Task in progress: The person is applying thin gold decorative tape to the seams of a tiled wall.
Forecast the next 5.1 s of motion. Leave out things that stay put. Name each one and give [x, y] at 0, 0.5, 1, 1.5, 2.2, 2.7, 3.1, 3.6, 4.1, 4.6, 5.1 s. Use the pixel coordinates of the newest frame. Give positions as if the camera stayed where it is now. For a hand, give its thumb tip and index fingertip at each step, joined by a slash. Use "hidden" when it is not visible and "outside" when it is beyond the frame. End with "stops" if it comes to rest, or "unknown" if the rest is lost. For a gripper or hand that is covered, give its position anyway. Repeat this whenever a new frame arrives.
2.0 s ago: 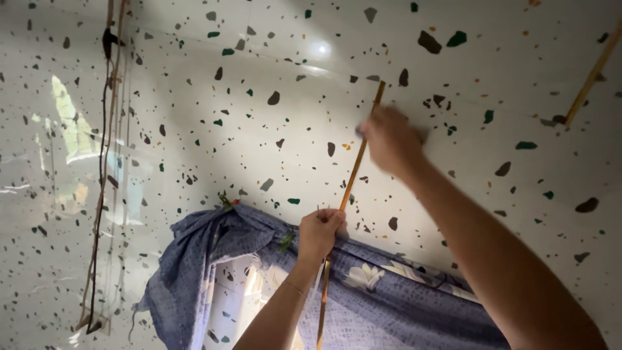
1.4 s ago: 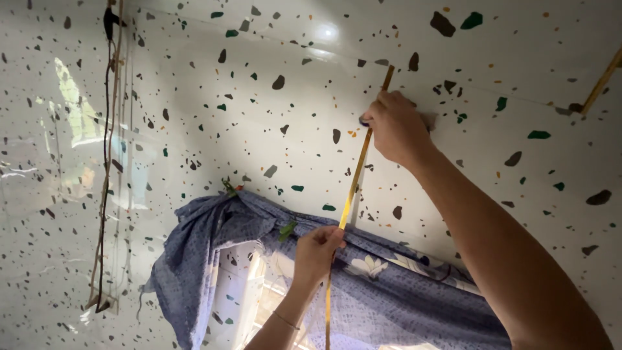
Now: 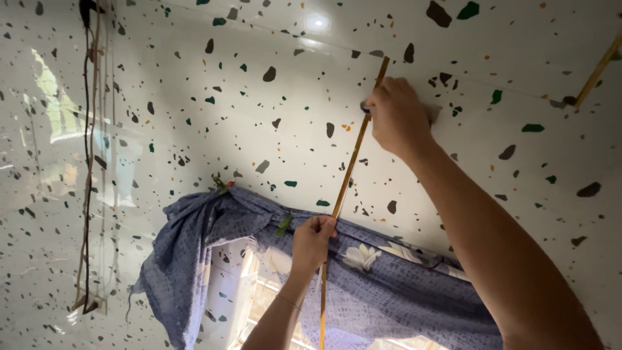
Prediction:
gold tape strip: [357, 148] [355, 156] [350, 172] [353, 169] [364, 152] [363, 152] [365, 151] [368, 150] [366, 152] [368, 145] [351, 142]
length of gold tape with white backing: [324, 301] [315, 330] outside outside outside outside outside outside outside outside [315, 345]
grey cloth rag: [428, 114] [417, 130] [404, 154] [411, 159] [401, 183] [393, 194] [393, 195] [393, 203] [402, 199] [360, 200] [337, 282]
left hand: [331, 219]/[333, 224] [329, 249]/[331, 248] [316, 292]/[318, 290] [313, 280]/[316, 282] [313, 306]/[313, 303] [300, 330]/[304, 328] [297, 339]/[301, 337] [301, 332]/[303, 335] [299, 330]/[302, 330] [262, 323]/[271, 308] [285, 230]/[311, 225]
right hand: [372, 108]/[369, 105] [367, 131]/[359, 129] [356, 159]/[350, 158] [371, 160]/[356, 161] [357, 185]/[349, 181] [347, 201]/[340, 198] [349, 200]/[342, 198] [350, 211]/[342, 207] [358, 199]/[350, 199] [353, 199]/[354, 195] [320, 279]/[315, 260]

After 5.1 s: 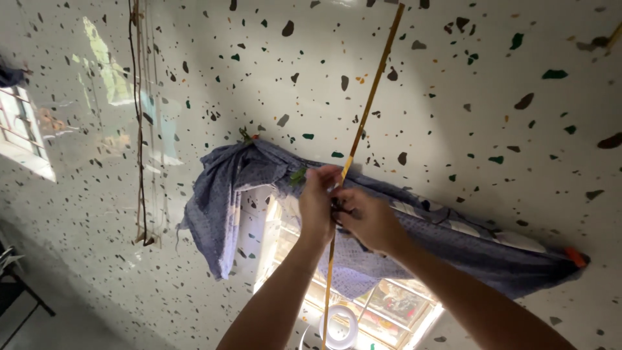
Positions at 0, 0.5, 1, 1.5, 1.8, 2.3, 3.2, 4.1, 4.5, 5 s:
gold tape strip: [375, 86] [383, 82] stops
length of gold tape with white backing: [329, 272] [332, 259] [323, 256] [329, 254] [331, 254] [323, 252] [328, 255] stops
small black-handled scissors: [337, 206] [385, 167] [388, 168] [385, 169] stops
grey cloth rag: [352, 220] [431, 196] [432, 192] [429, 195] [430, 196] [428, 198] [428, 197] stops
left hand: [307, 171]/[332, 169] [360, 162]/[354, 161] [352, 162]/[351, 165] [353, 161]/[355, 167] [354, 161]/[352, 166] [353, 165]/[354, 170] [354, 163]/[355, 170] [355, 165]/[357, 173] stops
right hand: [336, 215]/[333, 199] [396, 171]/[389, 172] [401, 169]/[395, 172] [396, 173]/[392, 173] [398, 171]/[391, 172] stops

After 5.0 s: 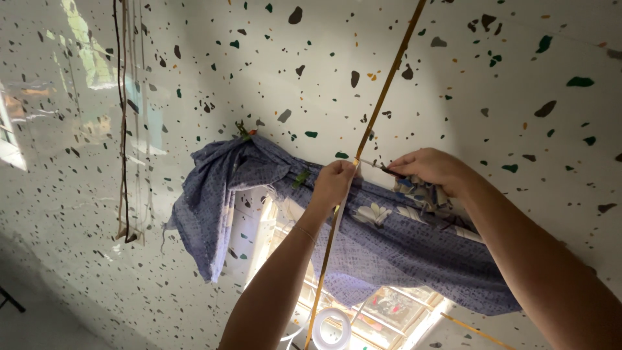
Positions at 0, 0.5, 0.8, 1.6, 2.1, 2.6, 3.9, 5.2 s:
gold tape strip: [391, 78] [400, 67] stops
length of gold tape with white backing: [327, 258] [330, 257] [321, 296] [345, 232] [345, 232] [332, 250] outside outside
small black-handled scissors: [384, 168] [377, 166] [347, 190] [334, 175] [342, 183] [337, 197] outside outside
grey cloth rag: [428, 196] [418, 200] [379, 223] [393, 151] [418, 135] [425, 119] outside outside
left hand: [353, 165]/[356, 175] [350, 168]/[356, 175] [328, 166]/[340, 174] [315, 145]/[324, 152] [327, 147]/[335, 153] [323, 157]/[330, 169] outside outside
right hand: [396, 170]/[389, 170] [387, 171]/[379, 171] [356, 194]/[353, 194] [357, 153]/[348, 146] [376, 138]/[368, 134] [380, 115]/[368, 108] outside outside

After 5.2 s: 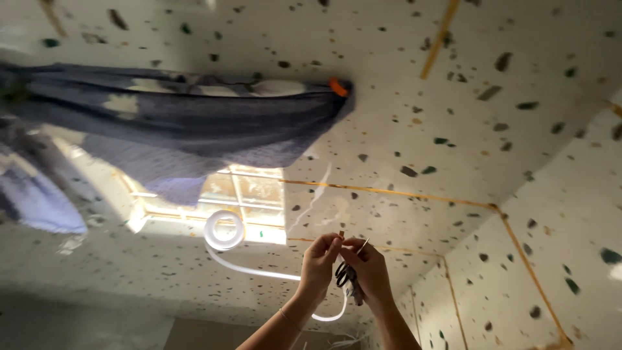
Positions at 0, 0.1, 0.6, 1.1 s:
length of gold tape with white backing: [292, 278] [280, 275] [282, 302] [269, 295]
small black-handled scissors: [346, 270] [334, 268] [289, 268] [277, 273]
grey cloth rag: [357, 292] [345, 288] [305, 284] [295, 289]
left hand: [337, 240]/[343, 241] [324, 239]/[329, 235] [276, 241]/[281, 239] [256, 243]/[264, 248]
right hand: [344, 249]/[343, 244] [329, 246]/[327, 245] [280, 248]/[281, 251] [266, 257]/[266, 259]

